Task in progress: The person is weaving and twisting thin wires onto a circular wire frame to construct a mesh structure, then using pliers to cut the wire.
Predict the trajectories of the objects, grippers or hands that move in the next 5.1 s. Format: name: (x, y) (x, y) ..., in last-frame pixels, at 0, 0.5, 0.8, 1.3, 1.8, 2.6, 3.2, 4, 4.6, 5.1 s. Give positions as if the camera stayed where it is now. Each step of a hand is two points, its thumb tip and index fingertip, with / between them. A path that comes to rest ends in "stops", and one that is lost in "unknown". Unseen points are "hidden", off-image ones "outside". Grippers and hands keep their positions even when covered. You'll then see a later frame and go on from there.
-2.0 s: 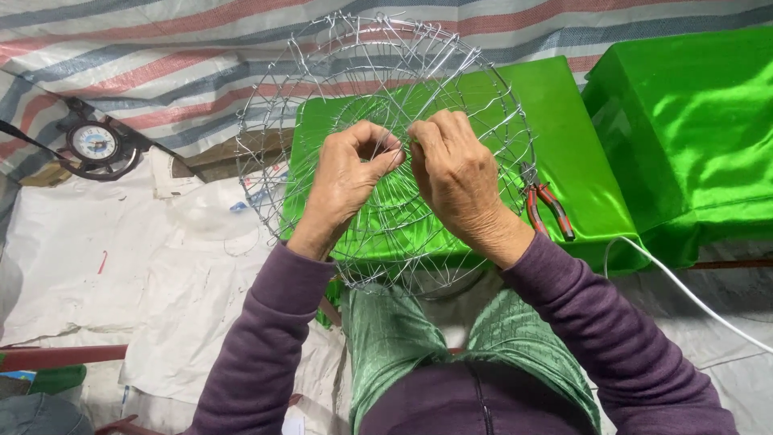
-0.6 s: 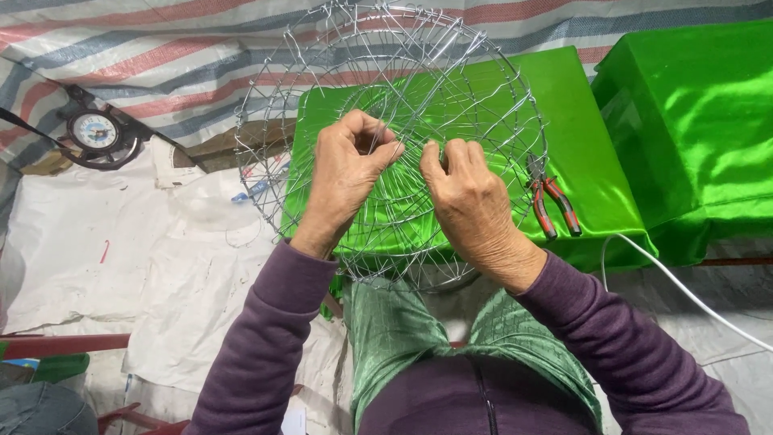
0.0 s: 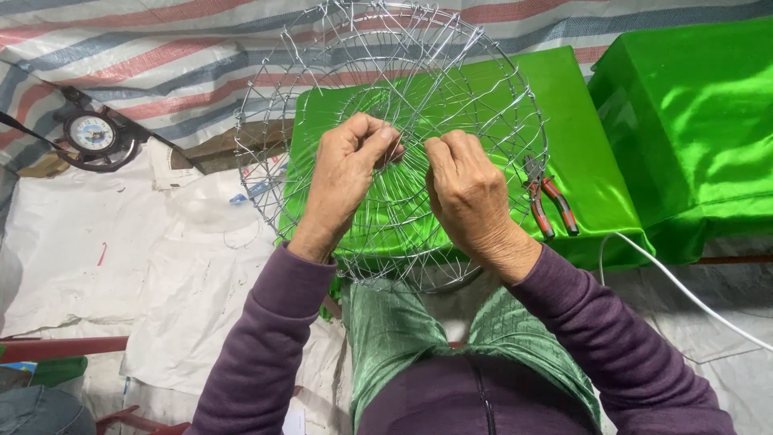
left hand: (393, 130)/(399, 140) (398, 134)/(399, 128) (401, 131)/(398, 123) (385, 126)/(396, 131) (381, 129)/(387, 122) (387, 130)/(395, 120) (380, 136)/(392, 126) (374, 104)/(369, 98) (355, 108)/(353, 107) (347, 78)/(344, 85)
right hand: (444, 155)/(433, 156) (440, 151)/(427, 143) (441, 154)/(425, 142) (432, 142)/(417, 134) (454, 147)/(451, 137) (524, 250)/(537, 235) (520, 232)/(515, 240) (533, 226)/(538, 206) (430, 190)/(491, 92) (440, 189)/(504, 103)

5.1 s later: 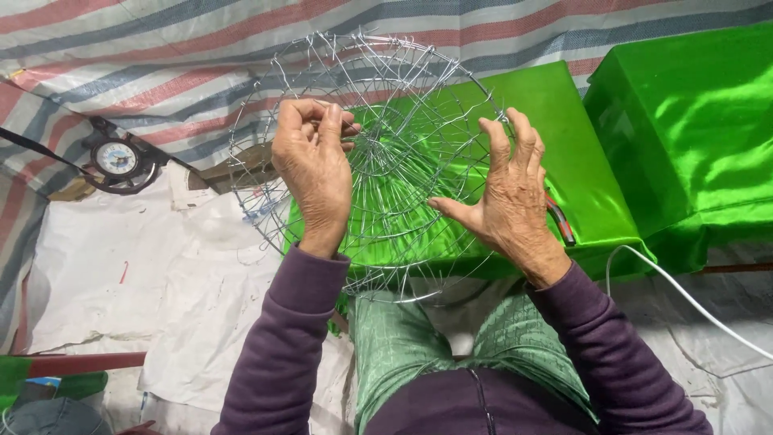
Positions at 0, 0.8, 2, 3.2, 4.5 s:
round silver wire mesh frame: (370, 166) (354, 162) (366, 167) (373, 178) (414, 159)
left hand: (334, 106)/(331, 113) (325, 103)/(310, 93) (317, 68)/(300, 67) (283, 67)/(283, 25) (366, 66)/(366, 5)
right hand: (430, 204)/(484, 122) (435, 194)/(481, 127) (442, 223)/(492, 165) (401, 183)/(429, 118) (529, 208)/(506, 187)

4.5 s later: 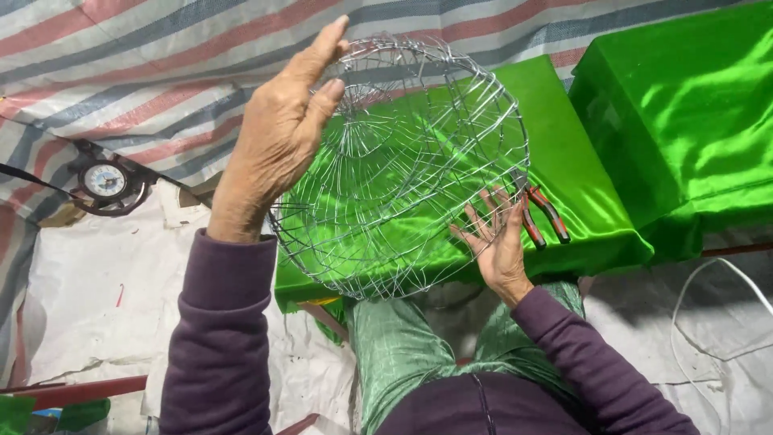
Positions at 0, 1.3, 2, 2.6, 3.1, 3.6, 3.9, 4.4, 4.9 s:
round silver wire mesh frame: (399, 167) (389, 181) (388, 182) (393, 185) (399, 180) (378, 168) (378, 170) (384, 171) (386, 172)
left hand: (339, 79)/(334, 17) (389, 98)/(392, 58) (386, 93)/(388, 86) (397, 94)/(397, 93) (374, 77)/(370, 83) (323, 59)/(318, 55) (314, 61)/(311, 74) stops
right hand: (519, 207)/(495, 186) (429, 136)/(437, 146) (402, 117)/(407, 145) (401, 85)/(410, 69) (382, 77)/(385, 64) (489, 254)/(482, 245) (475, 259)/(468, 255) (493, 249)/(487, 244) (467, 233)/(480, 215)

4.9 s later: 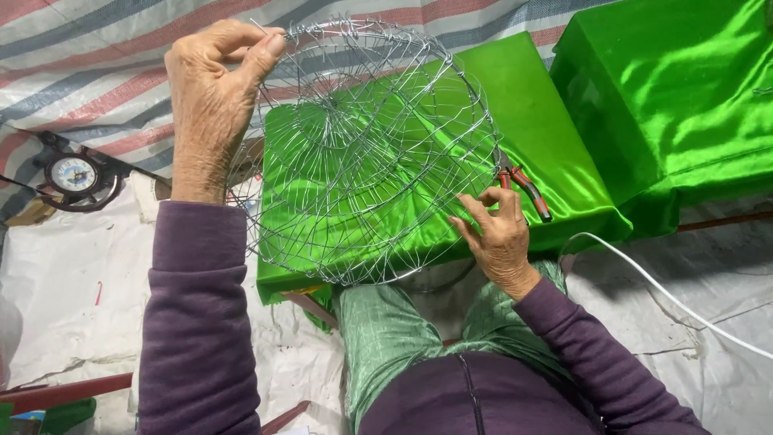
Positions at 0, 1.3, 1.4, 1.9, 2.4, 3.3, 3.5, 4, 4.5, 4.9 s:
round silver wire mesh frame: (365, 151) (361, 157) (357, 157) (358, 171) (357, 149) (358, 158) (352, 160) stops
red and black pliers: (515, 180) (515, 180) (515, 180) (515, 180) (515, 180) (515, 180) (502, 177) (508, 166) (533, 151) (542, 110)
left hand: (282, 33)/(283, 44) (288, 37)/(289, 45) (282, 38)/(284, 47) (253, 14)/(254, 38) (282, 9)/(284, 42) (290, 43)/(282, 46) (292, 46)/(277, 52) (299, 49)/(285, 63) (311, 52)/(295, 64) (310, 51)/(295, 67)
right hand: (452, 215)/(464, 195) (434, 196)/(453, 172) (469, 193)/(516, 154) (481, 199)/(487, 173) (473, 188)/(478, 162) (499, 205)/(515, 168) (500, 198)/(511, 170) (521, 177)/(520, 163) (534, 164)/(535, 138) (553, 121)/(551, 94)

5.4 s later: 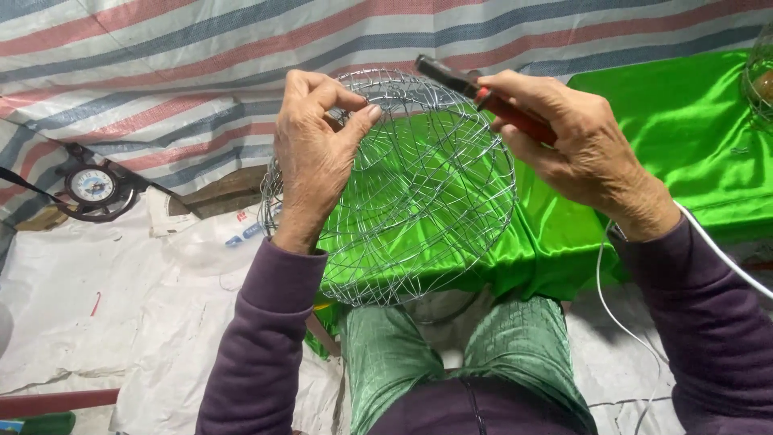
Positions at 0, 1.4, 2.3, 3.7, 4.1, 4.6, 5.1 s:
red and black pliers: (486, 98) (425, 112) (420, 112) (447, 61) (404, 32) (427, 55) (420, 63)
left hand: (374, 109)/(358, 108) (379, 125)/(358, 91) (380, 124)/(365, 85) (375, 149)/(359, 138) (379, 153)/(366, 143) (396, 149)/(383, 141) (394, 155)/(383, 145)
right hand: (509, 129)/(493, 75) (474, 130)/(431, 97) (472, 127)/(438, 109) (476, 86)/(479, 79) (453, 123)/(503, 93) (492, 68)/(519, 64) (498, 66)/(492, 74)

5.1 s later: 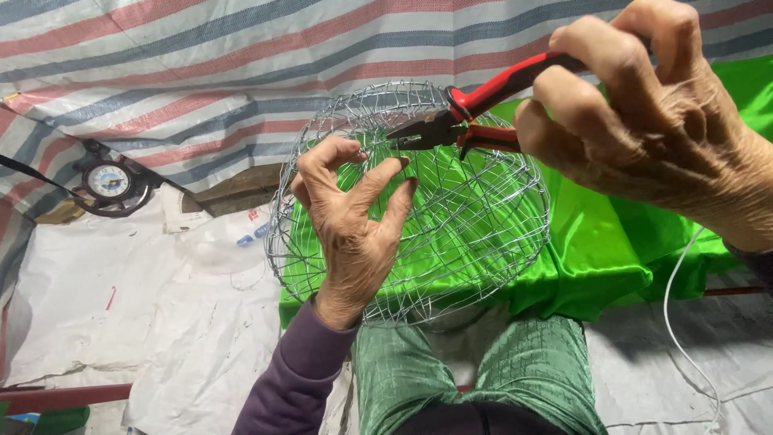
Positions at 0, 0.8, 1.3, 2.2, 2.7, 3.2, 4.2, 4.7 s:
red and black pliers: (469, 118) (460, 141) (475, 141) (461, 130) (464, 153) (463, 153) (463, 184) (473, 177)
left hand: (414, 177)/(403, 168) (407, 174)/(394, 170) (412, 176)/(399, 174) (382, 173)/(372, 170) (380, 169)/(373, 167) (369, 161)/(361, 160) (324, 156)/(319, 140) (366, 173)/(363, 175)
right hand: (541, 88)/(533, 97) (473, 163)/(491, 100) (502, 142)/(494, 100) (489, 170)/(471, 124) (493, 188)/(480, 164) (491, 186)/(478, 165) (490, 220)/(474, 195) (499, 209)/(480, 188)

